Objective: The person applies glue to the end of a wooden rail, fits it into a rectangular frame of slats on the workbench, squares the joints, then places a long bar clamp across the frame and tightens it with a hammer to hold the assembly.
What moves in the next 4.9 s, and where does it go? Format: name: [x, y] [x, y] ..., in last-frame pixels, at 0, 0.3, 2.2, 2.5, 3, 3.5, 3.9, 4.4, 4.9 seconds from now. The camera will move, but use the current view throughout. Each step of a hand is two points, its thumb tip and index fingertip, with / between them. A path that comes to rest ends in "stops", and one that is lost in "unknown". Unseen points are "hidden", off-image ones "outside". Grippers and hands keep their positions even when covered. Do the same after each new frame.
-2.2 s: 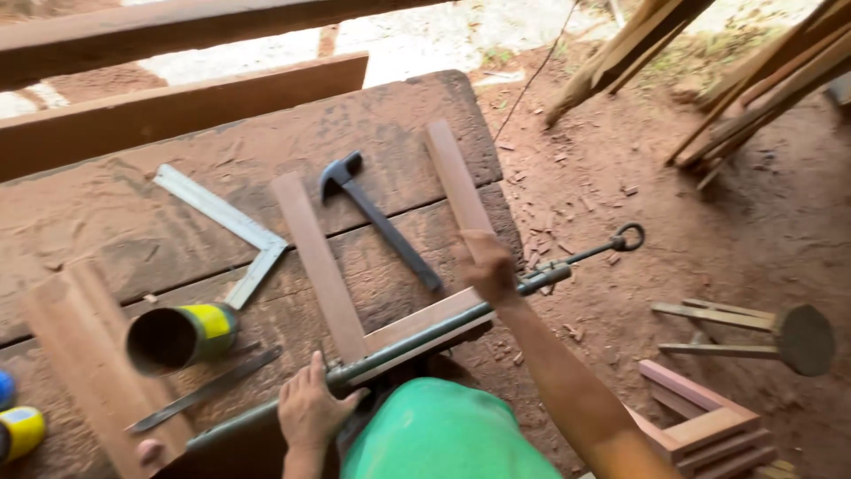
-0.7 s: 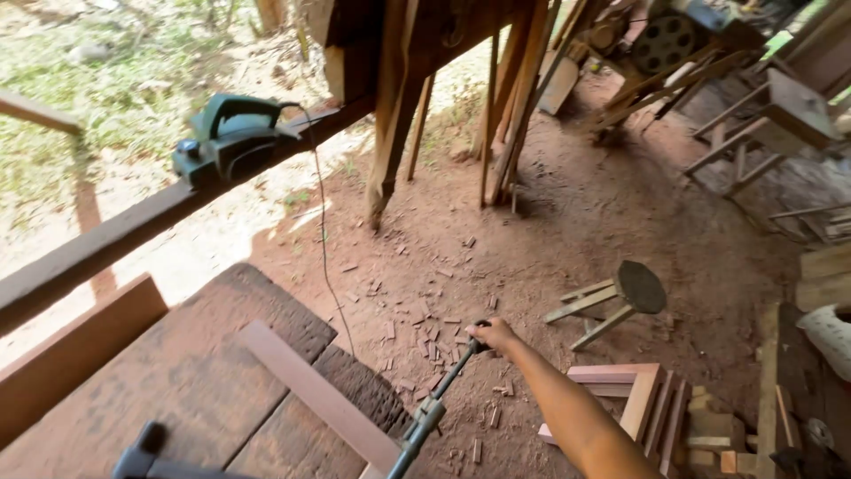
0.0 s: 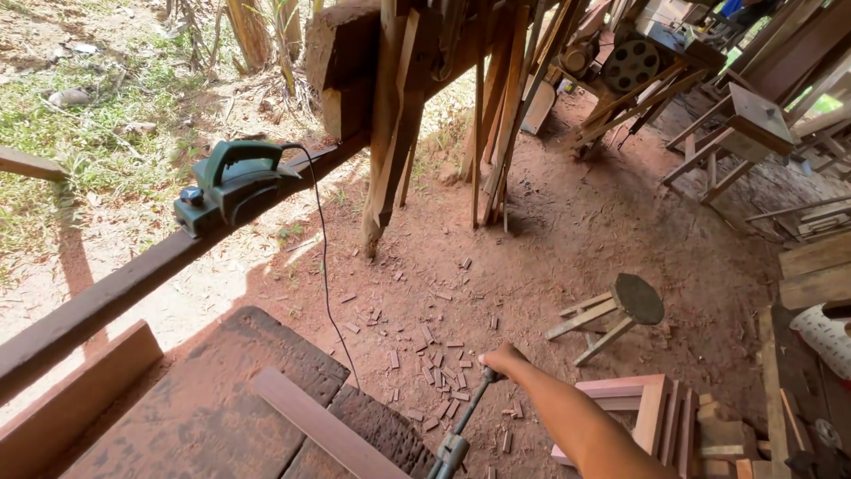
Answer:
long metal bar clamp: [444, 463] outside outside stops

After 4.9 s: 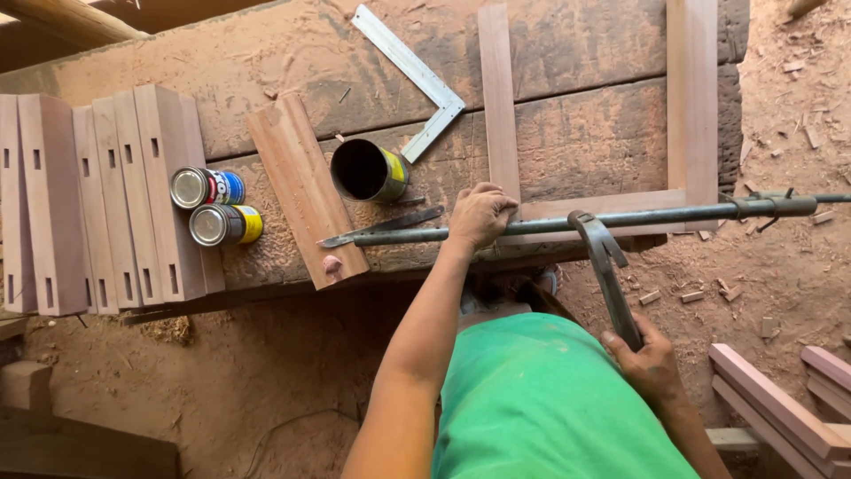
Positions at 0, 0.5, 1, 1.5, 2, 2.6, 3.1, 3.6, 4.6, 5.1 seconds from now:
claw hammer: [606, 270] [594, 269] [576, 264] [561, 253] [619, 281] [615, 262] [634, 268] [650, 263] [626, 251] [620, 246]
left hand: [509, 210]/[515, 208] [511, 211]/[515, 209] [513, 213]/[515, 214] [514, 214]/[517, 212] [464, 210]/[463, 189] [469, 211]/[464, 220] [475, 214]/[468, 222] stops
right hand: [609, 338]/[612, 325] [603, 336]/[608, 318] [585, 326]/[592, 309] [565, 309]/[572, 299] [600, 332]/[604, 303] [592, 320]/[593, 316] [594, 320]/[600, 307] [602, 317]/[602, 304] [591, 310]/[592, 301] [592, 307]/[582, 305]

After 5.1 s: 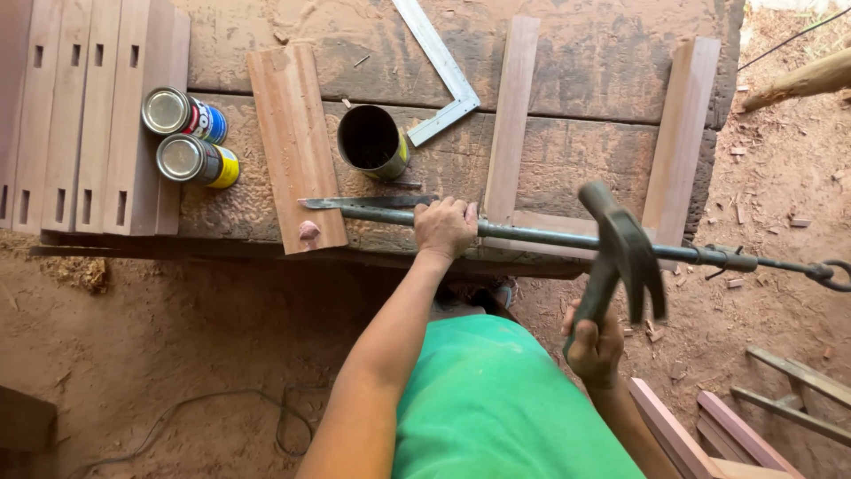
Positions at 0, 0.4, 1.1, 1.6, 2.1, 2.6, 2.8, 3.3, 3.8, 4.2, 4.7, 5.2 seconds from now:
claw hammer: [612, 263] [544, 253] [615, 269] [604, 262] [572, 252] [533, 253] [537, 253] [536, 259] [525, 268] [524, 263] stops
left hand: [474, 209]/[463, 215] [476, 209]/[465, 215] [474, 210]/[464, 214] [474, 210]/[464, 215] [474, 209]/[464, 214] [474, 208]/[464, 213] [473, 208]/[464, 213] [336, 77]/[339, 73] [361, 29]/[349, 35] [356, 41]/[355, 50] [359, 50]/[360, 53] [353, 8]/[357, 10]
right hand: [577, 315]/[564, 313] [536, 297]/[540, 312] [580, 317]/[570, 305] [570, 311]/[559, 305] [553, 302]/[548, 313] [535, 297]/[541, 310] [537, 295]/[543, 311] [542, 303]/[544, 315] [528, 316]/[529, 318] [534, 298]/[528, 315] [543, 296]/[542, 301] [542, 296]/[543, 302]

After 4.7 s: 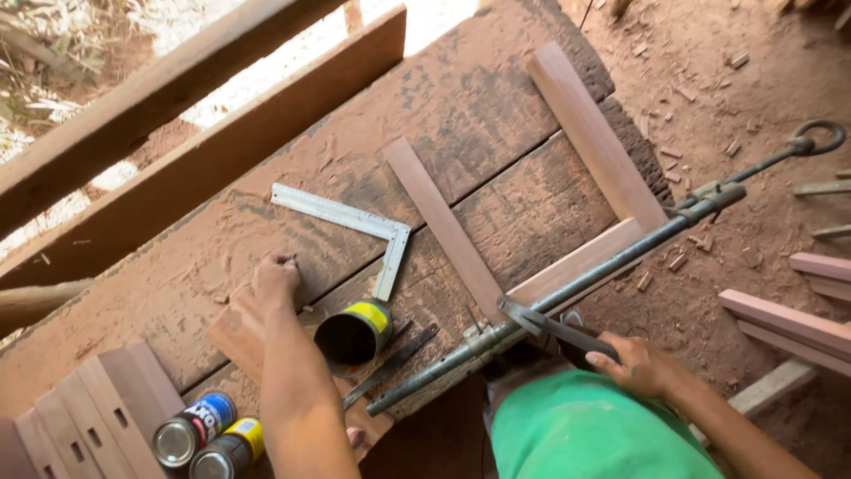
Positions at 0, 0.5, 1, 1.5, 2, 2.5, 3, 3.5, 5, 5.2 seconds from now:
claw hammer: [553, 329] [555, 330] [567, 312] [747, 247] [743, 257] [739, 259] [719, 246] [722, 245] [748, 231] outside
left hand: [289, 264]/[292, 263] [262, 256]/[266, 252] [428, 262]/[425, 256] [648, 226]/[640, 221] [648, 220]/[646, 213] [650, 219]/[650, 212] [657, 220]/[655, 215] [657, 220]/[654, 215] [614, 268]/[605, 242] [612, 270]/[604, 243]
right hand: [594, 358]/[596, 358] [593, 358]/[598, 356] [614, 338]/[615, 336] [777, 294]/[755, 302] [782, 309]/[764, 314] [780, 310]/[761, 315] [763, 296]/[748, 302] [764, 293]/[747, 294] [790, 286]/[781, 286] outside

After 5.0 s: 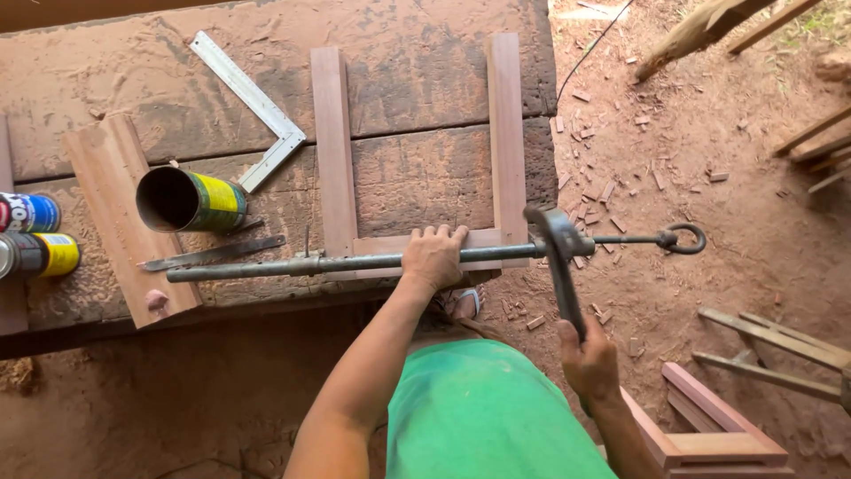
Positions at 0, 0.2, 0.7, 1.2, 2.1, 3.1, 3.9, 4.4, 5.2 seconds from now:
claw hammer: [562, 269] [698, 329] [608, 279] [559, 259] [667, 359] [621, 270] [538, 267] [548, 269] [439, 118]
left hand: [452, 255]/[456, 228] [450, 256]/[456, 229] [451, 257]/[456, 229] [456, 269]/[456, 236] [452, 258]/[457, 232] [457, 268]/[457, 234] [458, 267]/[457, 232] [457, 267]/[456, 232] [414, 290]/[412, 248]
right hand: [564, 327]/[564, 328] [616, 363]/[614, 347] [587, 344]/[584, 333] [551, 319]/[559, 325] [595, 357]/[585, 346] [579, 331]/[580, 322] [536, 314]/[543, 324] [536, 319]/[546, 331] [439, 200]/[453, 151]

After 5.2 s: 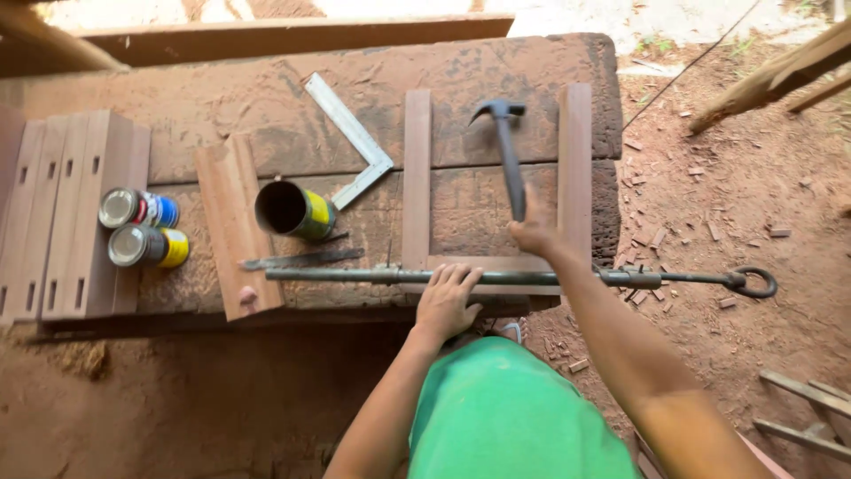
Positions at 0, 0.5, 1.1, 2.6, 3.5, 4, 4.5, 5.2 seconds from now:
long metal bar clamp: [519, 278] [519, 278] [511, 270] [536, 268] [547, 261] [529, 268] [534, 270] [526, 263]
left hand: [480, 310]/[481, 270] [493, 301]/[491, 256] [497, 301]/[497, 254] [494, 287]/[485, 269] [508, 282]/[487, 270] [497, 280]/[490, 273] [509, 284]/[485, 271] [502, 272]/[482, 268]
right hand: [509, 229]/[524, 186] [616, 312]/[620, 305] [718, 245]/[759, 256] [747, 253]/[739, 275] [756, 258]/[752, 259] [724, 264]/[724, 261] unknown

